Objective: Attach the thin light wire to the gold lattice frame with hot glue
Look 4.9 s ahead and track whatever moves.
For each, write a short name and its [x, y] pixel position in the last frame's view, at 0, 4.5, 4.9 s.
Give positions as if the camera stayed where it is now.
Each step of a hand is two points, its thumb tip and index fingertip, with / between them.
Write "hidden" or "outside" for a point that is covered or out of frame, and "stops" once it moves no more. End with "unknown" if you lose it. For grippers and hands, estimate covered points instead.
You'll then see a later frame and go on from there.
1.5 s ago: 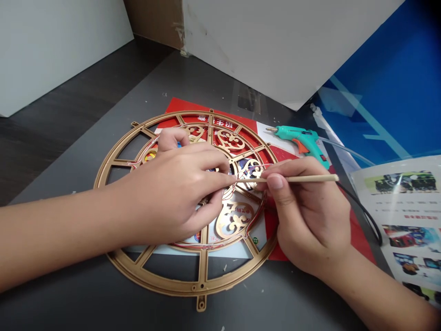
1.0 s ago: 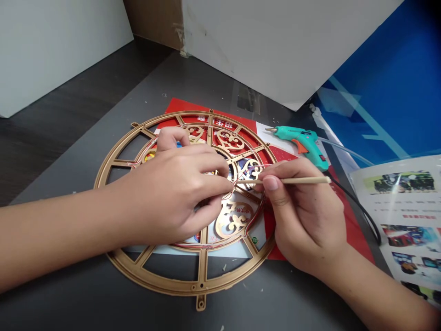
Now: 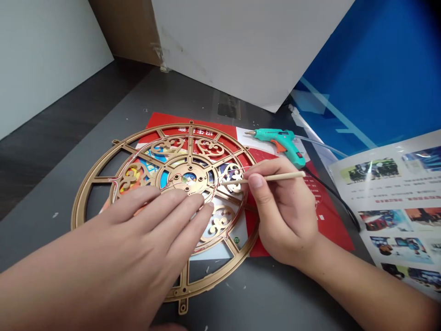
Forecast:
thin wooden stick: [264, 178] [250, 184] [243, 186]
left hand: [194, 325]/[216, 217] [188, 291]/[197, 225] [195, 276]/[197, 220]
right hand: [248, 178]/[246, 186] [237, 182]/[233, 194] [232, 181]/[229, 197]

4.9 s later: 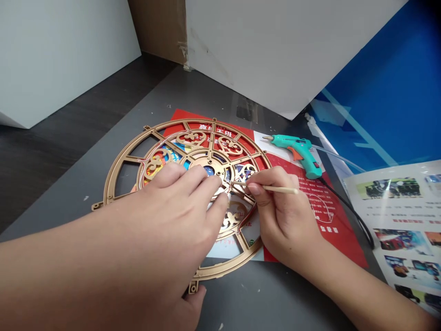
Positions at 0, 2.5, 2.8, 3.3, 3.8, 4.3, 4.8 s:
thin wooden stick: [265, 188] [269, 183] [267, 188] [264, 187] [278, 180] [270, 181] [267, 186]
left hand: [209, 271]/[212, 216] [206, 272]/[214, 215] [204, 273]/[215, 216] [208, 271]/[216, 214] [229, 225]/[225, 212] [225, 205]/[213, 209] [232, 211]/[228, 201]
right hand: [254, 182]/[251, 197] [258, 181]/[250, 189] [254, 187]/[250, 195] [249, 184]/[249, 198] [268, 174]/[257, 188] [256, 178]/[251, 188] [252, 183]/[252, 195]

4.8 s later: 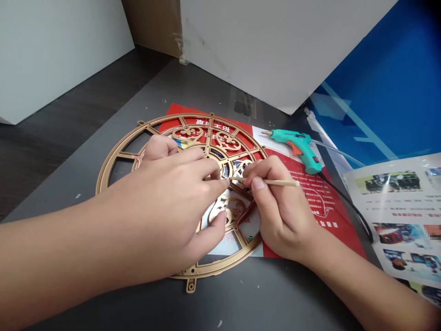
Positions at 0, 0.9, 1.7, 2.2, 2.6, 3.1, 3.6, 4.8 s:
thin wooden stick: [266, 181] [266, 182] [278, 172] [272, 175] [269, 176] [266, 177] [271, 176] [276, 173]
left hand: [229, 208]/[226, 198] [222, 198]/[222, 196] [221, 212]/[218, 200] [223, 211]/[214, 203] [220, 209]/[216, 202] [218, 211]/[221, 199] [219, 208]/[217, 204] [218, 192]/[221, 195]
right hand: [250, 179]/[250, 190] [248, 179]/[252, 193] [270, 166]/[257, 178] [262, 170]/[254, 184] [258, 170]/[252, 184] [249, 174]/[250, 188] [257, 171]/[256, 186] [268, 167]/[256, 181]

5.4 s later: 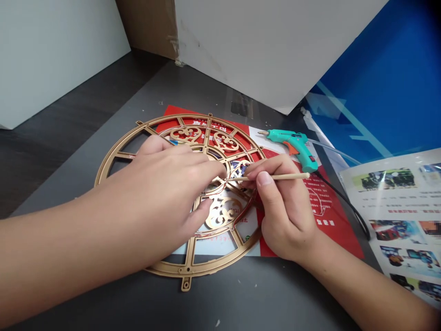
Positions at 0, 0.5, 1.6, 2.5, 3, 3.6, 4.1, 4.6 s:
thin wooden stick: [269, 177] [272, 176] [263, 184] [264, 183] [261, 183] [262, 184] [275, 173] [262, 183]
round gold lattice frame: [203, 168] [202, 168] [198, 175] stops
left hand: [213, 194]/[215, 190] [210, 191]/[209, 186] [206, 201]/[211, 184] [205, 201]/[215, 184] [201, 201]/[215, 188] [201, 203]/[209, 187] [202, 202]/[211, 183] [203, 200]/[217, 181]
right hand: [260, 174]/[248, 184] [263, 174]/[250, 185] [246, 181]/[244, 195] [248, 181]/[244, 192] [244, 180]/[242, 194] [248, 181]/[242, 193] [266, 168]/[253, 180] [247, 178]/[241, 190]

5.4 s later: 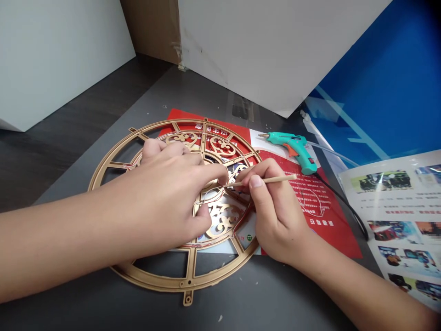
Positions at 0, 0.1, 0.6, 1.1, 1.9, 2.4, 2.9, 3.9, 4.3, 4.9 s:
left hand: [204, 202]/[219, 188] [204, 205]/[217, 192] [203, 202]/[213, 194] [203, 203]/[211, 195] [204, 202]/[213, 193] [203, 203]/[212, 194] [205, 201]/[214, 192] [205, 204]/[211, 190] stops
right hand: [248, 175]/[244, 190] [253, 173]/[245, 187] [261, 176]/[248, 188] [244, 182]/[242, 196] [247, 181]/[243, 194] [247, 181]/[243, 194] [260, 175]/[246, 187] [261, 177]/[249, 189] [247, 180]/[244, 194] [255, 178]/[245, 191]

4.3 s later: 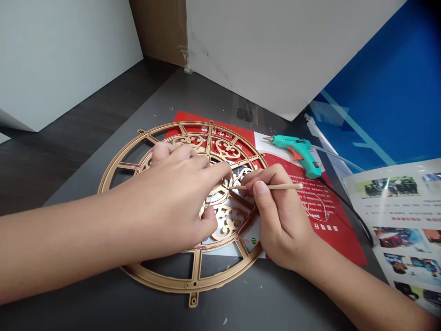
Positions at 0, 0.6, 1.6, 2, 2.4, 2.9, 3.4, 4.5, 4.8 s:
thin wooden stick: [267, 187] [274, 186] [264, 185] [280, 180] [326, 188] [382, 182] [380, 202] [323, 235] [319, 257]
left hand: [209, 205]/[215, 191] [207, 204]/[217, 189] [207, 204]/[220, 191] [208, 202]/[218, 190] [210, 205]/[216, 193] [203, 204]/[212, 188] [211, 192]/[208, 191] [193, 179]/[184, 198] [192, 180]/[189, 192]
right hand: [253, 183]/[250, 197] [261, 181]/[251, 194] [259, 177]/[247, 195] [277, 172]/[265, 185] [322, 177]/[309, 192] [388, 177]/[342, 183] [372, 199]/[321, 192] [285, 207]/[301, 238] [295, 246]/[319, 265]

